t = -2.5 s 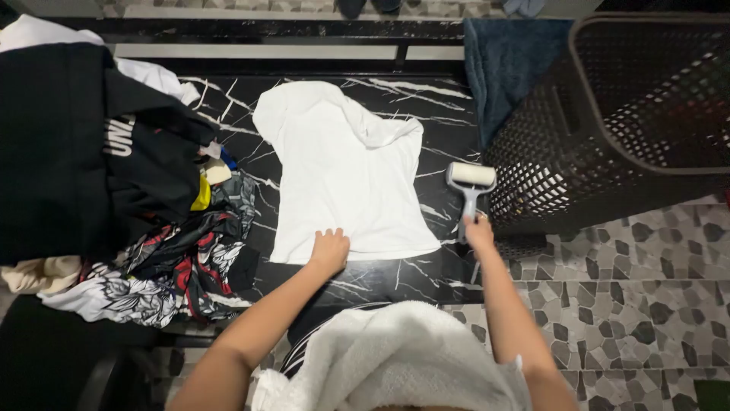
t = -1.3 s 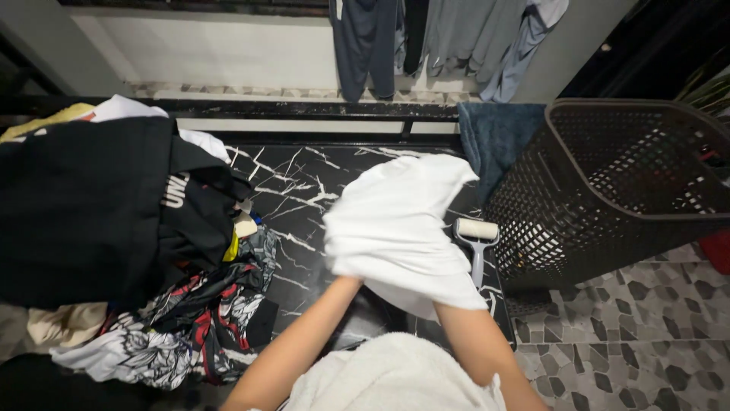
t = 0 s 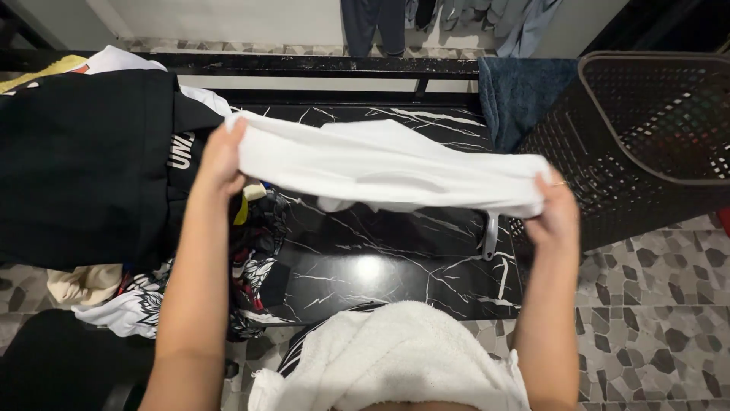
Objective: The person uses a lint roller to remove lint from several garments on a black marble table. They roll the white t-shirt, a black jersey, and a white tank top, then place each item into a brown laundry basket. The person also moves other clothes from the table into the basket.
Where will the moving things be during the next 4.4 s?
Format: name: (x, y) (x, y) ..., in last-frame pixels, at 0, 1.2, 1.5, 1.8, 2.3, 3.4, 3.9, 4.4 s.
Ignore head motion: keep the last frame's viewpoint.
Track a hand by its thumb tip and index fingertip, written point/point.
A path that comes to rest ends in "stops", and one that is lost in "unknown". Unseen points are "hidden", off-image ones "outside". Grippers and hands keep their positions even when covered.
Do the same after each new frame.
white t-shirt: (386, 166) (404, 193) (409, 187) stops
lint roller: (490, 231) (499, 183) (502, 175) (378, 242) (444, 210) (356, 138) (430, 205) (421, 173)
left hand: (241, 119)/(257, 120) (348, 260)/(342, 235) (342, 275)/(342, 246) (348, 282)/(351, 232) (351, 266)/(347, 223) (361, 260)/(353, 210) stops
right hand: (539, 170)/(533, 159) (477, 224)/(503, 205) (503, 207)/(517, 203) (387, 244)/(402, 239) (448, 219)/(479, 221) (369, 159)/(365, 146) (439, 226)/(437, 221) (423, 196)/(423, 186)

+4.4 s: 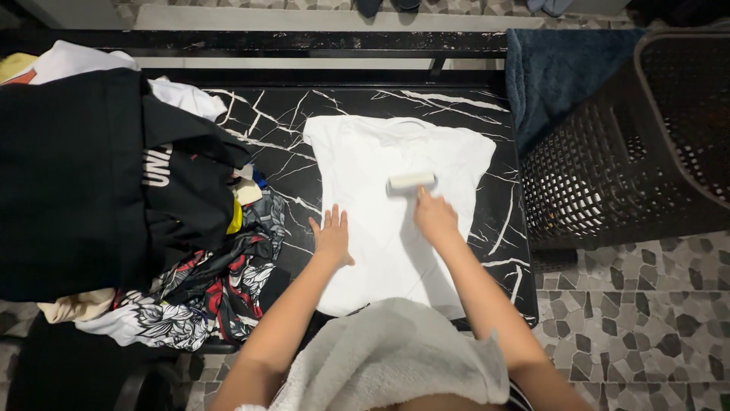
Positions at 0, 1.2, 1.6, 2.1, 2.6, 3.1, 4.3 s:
white t-shirt: (395, 211) (386, 191) (399, 211) (336, 197) (384, 179) (400, 192) (416, 186)
lint roller: (414, 186) (400, 207) (345, 191) (466, 166) (442, 192) (451, 217) (398, 214)
left hand: (350, 267)/(341, 211) (355, 231)/(362, 222) (359, 201)/(370, 192) (361, 153)/(347, 138) (357, 228)/(343, 198) (335, 244)/(340, 225) (347, 247)/(354, 212)
right hand: (419, 200)/(420, 187) (389, 244)/(391, 237) (364, 249)/(360, 228) (436, 232)/(446, 225) (441, 230)/(455, 212) (454, 253)/(469, 243) (411, 234)/(408, 216)

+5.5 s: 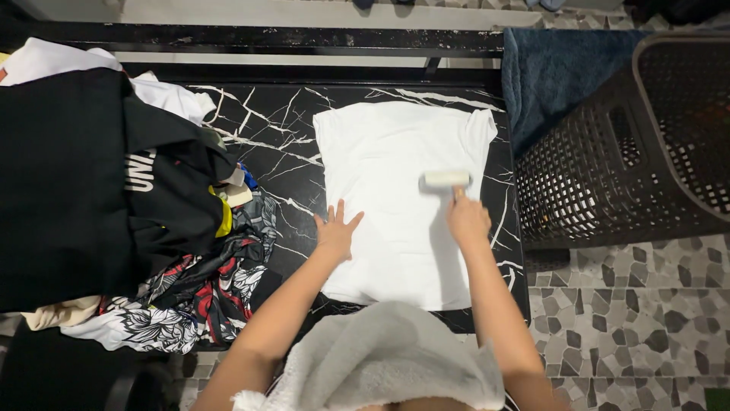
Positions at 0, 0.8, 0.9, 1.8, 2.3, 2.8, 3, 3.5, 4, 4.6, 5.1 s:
lint roller: (447, 184) (437, 235) (391, 238) (445, 258) (417, 202) (387, 170) (429, 253) (407, 125) (452, 221) (460, 180) (450, 171)
left hand: (348, 261)/(362, 213) (347, 274)/(357, 221) (346, 281)/(358, 221) (345, 286)/(353, 216) (343, 287)/(350, 217) (355, 249)/(352, 210) (363, 243)/(364, 198) (360, 247)/(364, 196) (359, 245)/(361, 194) stops
right hand: (451, 201)/(456, 187) (454, 255)/(462, 238) (409, 249)/(414, 237) (468, 268)/(474, 256) (434, 223)/(434, 202) (396, 187)/(398, 165) (438, 258)/(444, 253) (411, 137)/(415, 123) (458, 228)/(462, 221) (465, 195)/(472, 182) (458, 190)/(464, 178)

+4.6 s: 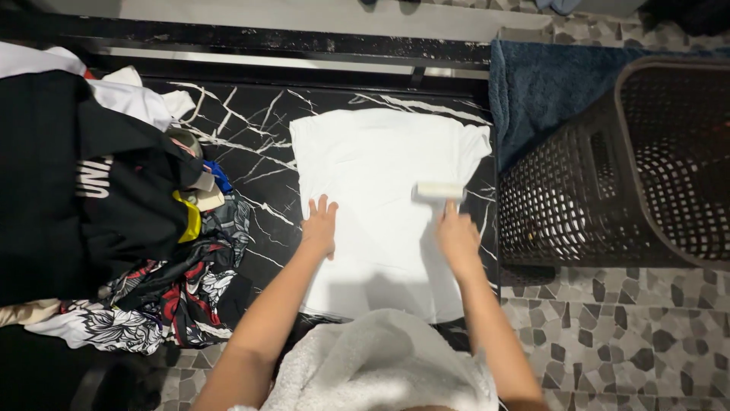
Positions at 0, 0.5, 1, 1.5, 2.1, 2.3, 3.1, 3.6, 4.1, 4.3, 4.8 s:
white t-shirt: (384, 211) (384, 211) (400, 192) (66, 88) (69, 125) stops
lint roller: (440, 195) (432, 188) (430, 227) (194, 104) (383, 159) (438, 187) (442, 203) stops
black printed jersey: hidden hidden hidden hidden hidden hidden (549, 205) (549, 205) (516, 204) (519, 205) (532, 205)
brown laundry basket: (625, 171) (625, 171) (625, 171) (625, 171) (625, 171) (625, 171) (625, 171) (686, 204) (653, 176) (643, 173) (653, 164)
white tank top: hidden hidden hidden hidden hidden hidden (694, 206) (645, 220) (656, 184) stops
left hand: (330, 258)/(334, 207) (332, 261)/(333, 209) (377, 204)/(377, 201) outside (262, 196)/(238, 167) (359, 218)/(352, 180) (699, 154)/(708, 137) (572, 207)/(590, 160) (574, 186)/(573, 139) (583, 181)/(578, 137) (589, 174)/(583, 136)
right hand: (441, 214)/(449, 200) (434, 208)/(442, 195) (429, 250)/(450, 238) (222, 171)/(234, 143) (376, 189)/(390, 180) (429, 214)/(446, 209) outside (615, 215)/(596, 200) (532, 216)/(527, 206) (521, 222)/(522, 210) (525, 179)/(525, 177)

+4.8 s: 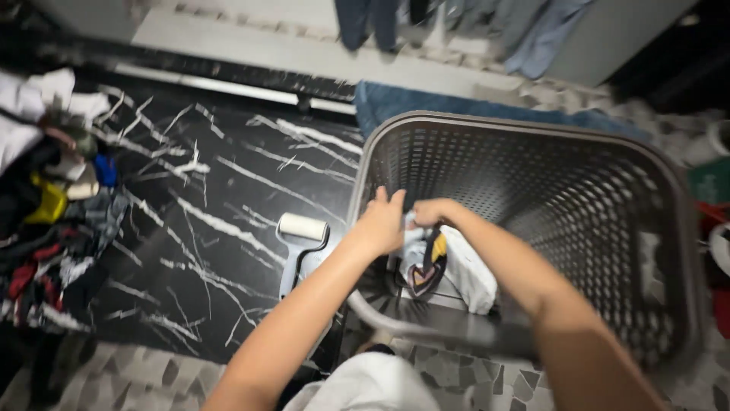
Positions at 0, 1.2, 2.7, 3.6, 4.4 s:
black printed jersey: (422, 257) (311, 207) (128, 227) (117, 284) (200, 244)
brown laundry basket: (525, 234) (490, 201) stops
left hand: (400, 229)/(402, 189) (311, 202)/(320, 167) (55, 197)/(41, 170) outside/(39, 321) (167, 229)/(165, 216)
right hand: (411, 228)/(417, 226) (270, 270)/(262, 244) (183, 233)/(187, 221) (163, 221)/(173, 208) (180, 201)/(177, 207)

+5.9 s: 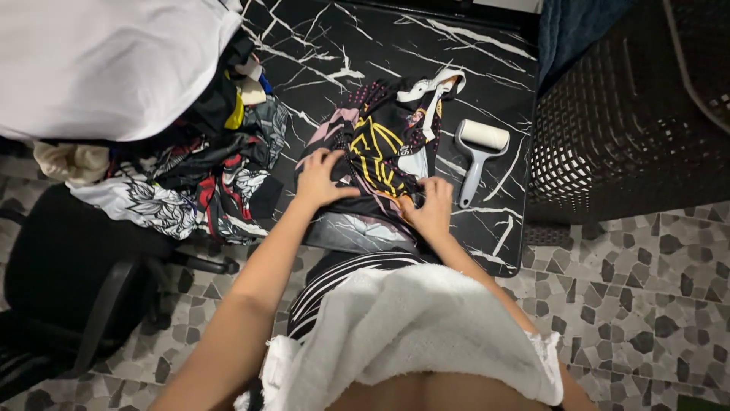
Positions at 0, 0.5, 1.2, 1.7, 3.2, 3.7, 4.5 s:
lint roller: (479, 151) (479, 151) (479, 151) (479, 151) (479, 151) (479, 151) (350, 186)
black printed jersey: (374, 160) (380, 179) (406, 187) (440, 224) (401, 113) (397, 149) (409, 152)
left hand: (350, 198)/(338, 162) (338, 235)/(327, 222) (405, 222)/(401, 214) (355, 233)/(344, 223) (268, 150)/(279, 136) (329, 219)/(322, 200) (326, 226)/(325, 168)
right hand: (398, 204)/(418, 186) (434, 196)/(431, 201) (413, 237)/(411, 215) (521, 223)/(518, 201) (546, 179)/(538, 173) (487, 174)/(477, 174) (370, 187)/(374, 181)

